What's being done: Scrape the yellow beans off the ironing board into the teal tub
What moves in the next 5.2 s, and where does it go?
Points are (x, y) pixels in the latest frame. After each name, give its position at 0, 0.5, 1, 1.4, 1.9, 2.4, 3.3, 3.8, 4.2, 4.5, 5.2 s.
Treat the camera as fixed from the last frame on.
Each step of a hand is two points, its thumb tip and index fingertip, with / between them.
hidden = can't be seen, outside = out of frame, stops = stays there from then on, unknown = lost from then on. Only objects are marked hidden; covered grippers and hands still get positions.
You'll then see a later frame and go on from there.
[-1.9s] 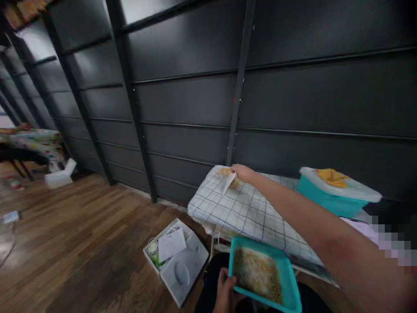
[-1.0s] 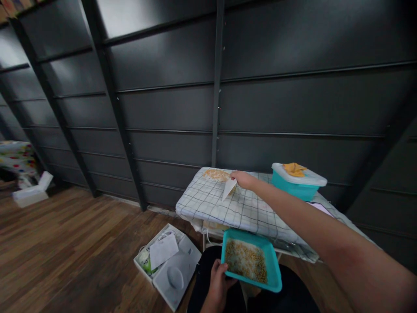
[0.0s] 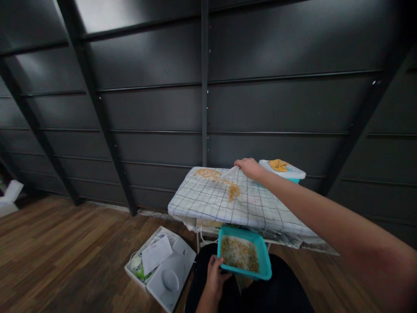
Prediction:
open teal plastic tub: (243, 253) (242, 253) (243, 253) (244, 254) (243, 253) (234, 250) (253, 252) (246, 251) (249, 251) (247, 248) (244, 244)
white slotted plastic scraper: (233, 174) (235, 177) (233, 183) (235, 189) (235, 193) (234, 191) (257, 197) (252, 202) (252, 207) (253, 207) (239, 194)
yellow beans: (233, 191) (233, 191) (233, 192) (232, 194) (232, 197) (232, 197) (236, 202) (233, 203) stops
left hand: (221, 257)/(219, 262) (221, 257)/(218, 263) (222, 259)/(218, 264) (223, 259)/(219, 264) (222, 258)/(219, 262) (213, 254)/(214, 255) (224, 248)/(230, 249) (220, 248)/(225, 248) (221, 247)/(226, 247) (221, 243)/(226, 244) (218, 242)/(222, 241)
right hand: (241, 167)/(235, 168) (247, 174)/(240, 172) (244, 183)/(236, 181) (247, 190)/(237, 188) (247, 195)/(237, 194) (242, 193)/(238, 194) (257, 187)/(256, 189) (251, 190)/(251, 192) (244, 194)/(244, 191) (255, 191)/(253, 192) (250, 189)/(244, 185)

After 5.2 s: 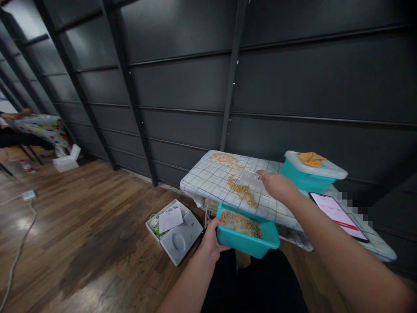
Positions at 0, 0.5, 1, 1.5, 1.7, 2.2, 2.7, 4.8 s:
open teal plastic tub: (246, 230) (249, 233) (251, 234) (249, 231) (250, 231) (253, 234) (254, 234) (244, 229)
white slotted plastic scraper: (251, 182) (255, 192) (265, 196) (274, 197) (275, 201) (274, 190) (248, 181) (228, 171)
yellow beans: (242, 191) (243, 195) (243, 198) (240, 196) (240, 196) (235, 191) (235, 191) (231, 187)
left hand: (221, 222)/(225, 222) (224, 222)/(229, 223) (224, 222)/(231, 225) (224, 221)/(229, 221) (225, 221)/(230, 221) (227, 223)/(233, 223) (227, 222)/(234, 224) (220, 220)/(225, 222)
right hand: (265, 179)/(259, 173) (269, 189)/(261, 184) (277, 191)/(267, 187) (290, 191)/(280, 185) (292, 196)/(283, 191) (290, 188)/(284, 181) (267, 182)/(254, 176) (238, 168)/(231, 166)

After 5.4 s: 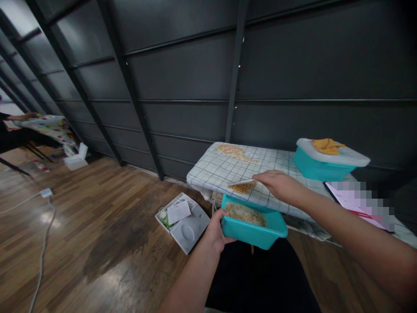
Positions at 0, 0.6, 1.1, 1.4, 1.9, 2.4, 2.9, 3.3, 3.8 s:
open teal plastic tub: (251, 222) (251, 221) (251, 220) (255, 223) (261, 227) (260, 227) (263, 227) (259, 230) hidden
white slotted plastic scraper: (242, 183) (243, 187) (249, 198) (248, 201) (271, 183) (263, 201) (256, 191) (260, 213) (259, 224)
yellow beans: (242, 188) (244, 190) (246, 212) (250, 217) (255, 223) (258, 221) (256, 221) (254, 223) hidden
right hand: (265, 182)/(249, 179) (267, 186)/(252, 183) (275, 199)/(260, 195) (273, 199)/(257, 196) (292, 183)/(276, 172) (287, 210)/(266, 193) (287, 198)/(270, 186) (291, 222)/(267, 205) (271, 238)/(264, 231)

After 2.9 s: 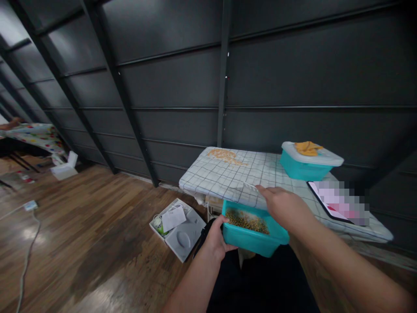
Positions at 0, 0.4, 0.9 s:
white slotted plastic scraper: (244, 194) (247, 214) (248, 225)
right hand: (273, 198)/(257, 188) (275, 221)/(253, 206) (259, 238)/(254, 232)

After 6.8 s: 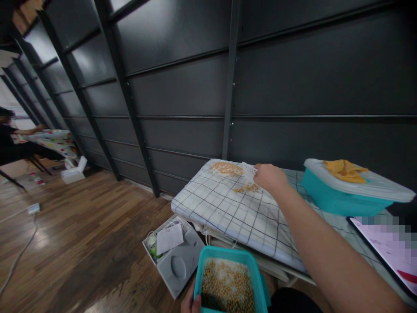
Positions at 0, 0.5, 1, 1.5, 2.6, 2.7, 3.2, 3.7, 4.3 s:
white slotted plastic scraper: (249, 172) (245, 175) (242, 181) (228, 174) (241, 190) (242, 191) (250, 204) (260, 212) (323, 218)
yellow beans: (246, 189) (246, 189) (246, 189) (246, 189) (238, 199) (239, 199) (249, 211) (263, 225) (265, 226)
right hand: (259, 175)/(255, 173) (251, 174)/(249, 173) (245, 174)/(243, 171) (243, 175)/(235, 171) (257, 185)/(248, 188) (260, 187)/(249, 189) (277, 198)/(263, 200) (289, 204)/(275, 207) (373, 244)/(359, 233)

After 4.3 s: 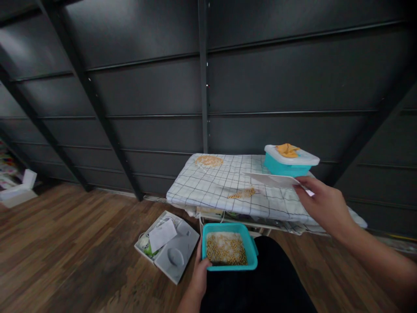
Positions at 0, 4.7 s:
white slotted plastic scraper: (274, 180) (239, 198)
right hand: (295, 186)/(290, 183) (264, 188)/(247, 189)

